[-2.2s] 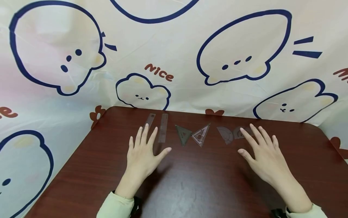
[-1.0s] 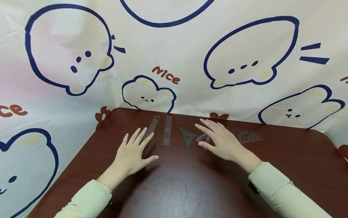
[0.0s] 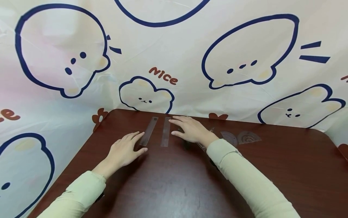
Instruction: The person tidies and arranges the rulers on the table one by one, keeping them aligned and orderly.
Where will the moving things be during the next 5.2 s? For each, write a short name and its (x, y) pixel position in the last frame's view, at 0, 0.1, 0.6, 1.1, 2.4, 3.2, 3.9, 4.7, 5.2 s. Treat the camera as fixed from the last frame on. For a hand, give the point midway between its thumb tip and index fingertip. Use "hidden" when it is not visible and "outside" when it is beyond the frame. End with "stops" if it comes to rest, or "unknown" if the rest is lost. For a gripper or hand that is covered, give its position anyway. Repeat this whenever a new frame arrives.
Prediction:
right hand: (167, 127) (165, 126) (156, 121) (151, 122) (149, 120) (149, 118) (154, 123) (152, 123) (151, 122)

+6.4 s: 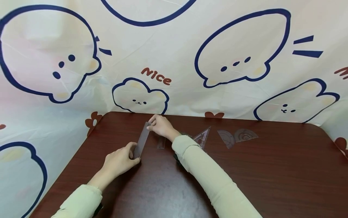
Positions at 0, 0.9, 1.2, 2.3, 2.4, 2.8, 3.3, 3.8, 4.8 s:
clear straight ruler with a dark mark: (142, 140) (138, 150) (135, 154) (124, 164) (124, 166) (120, 171) (116, 175) (116, 177) (119, 174)
left hand: (134, 152) (130, 164) (127, 168) (115, 179) (114, 180) (112, 185) (107, 187) (107, 188) (120, 177)
right hand: (144, 125) (141, 132) (139, 135) (129, 146) (128, 147) (125, 151) (124, 156) (123, 157) (126, 155)

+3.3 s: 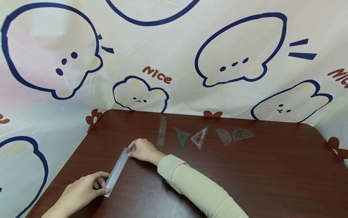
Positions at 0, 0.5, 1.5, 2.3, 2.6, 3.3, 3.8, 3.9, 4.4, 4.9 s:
clear straight ruler with a dark mark: (117, 171) (117, 173) (120, 170) (122, 160) stops
left hand: (108, 183) (108, 184) (121, 173) (132, 165) (138, 159) (145, 156) (151, 153) (152, 152) (153, 146) (154, 145)
right hand: (124, 152) (124, 154) (126, 152) (138, 143) (147, 138) (153, 132) (157, 127) (158, 126) (159, 121) (159, 120)

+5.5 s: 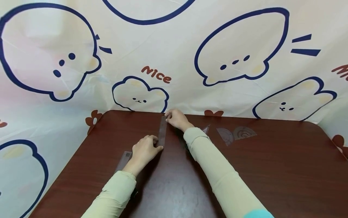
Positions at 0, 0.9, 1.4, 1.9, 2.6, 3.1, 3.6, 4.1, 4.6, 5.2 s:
clear straight ruler: (163, 131) (163, 129) (162, 130) (162, 128) (164, 128) (163, 132) (161, 134) (162, 136) (161, 140) (155, 147)
left hand: (157, 144) (158, 144) (157, 143) (157, 142) (158, 142) (155, 145) (156, 147) (156, 150) (153, 155) (149, 164)
right hand: (162, 118) (161, 119) (161, 119) (161, 116) (163, 112) (163, 115) (162, 116) (161, 119) (161, 122) (157, 130)

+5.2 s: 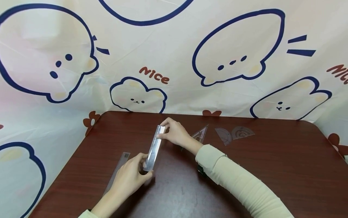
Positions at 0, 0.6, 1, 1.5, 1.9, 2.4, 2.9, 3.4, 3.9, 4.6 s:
clear straight ruler: (154, 148) (149, 158) (143, 164) (138, 168) (135, 174) (134, 177) (136, 177) (135, 177) (137, 176) (129, 196)
left hand: (148, 165) (142, 178) (136, 182) (129, 187) (127, 192) (124, 195) (126, 195) (125, 195) (132, 192) (141, 186)
right hand: (155, 131) (147, 142) (143, 146) (138, 150) (136, 155) (136, 158) (136, 159) (135, 159) (135, 158) (144, 150)

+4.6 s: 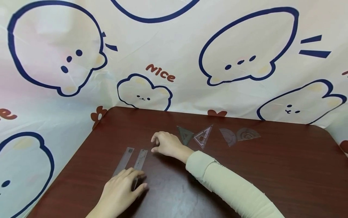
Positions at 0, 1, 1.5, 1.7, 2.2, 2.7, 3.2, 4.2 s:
left hand: (143, 181) (153, 169) (156, 162) (158, 158) (166, 151) (172, 142) (178, 136) (183, 133)
right hand: (147, 147) (171, 140) (180, 138) (183, 137) (187, 137) (187, 137) (188, 138) (189, 139)

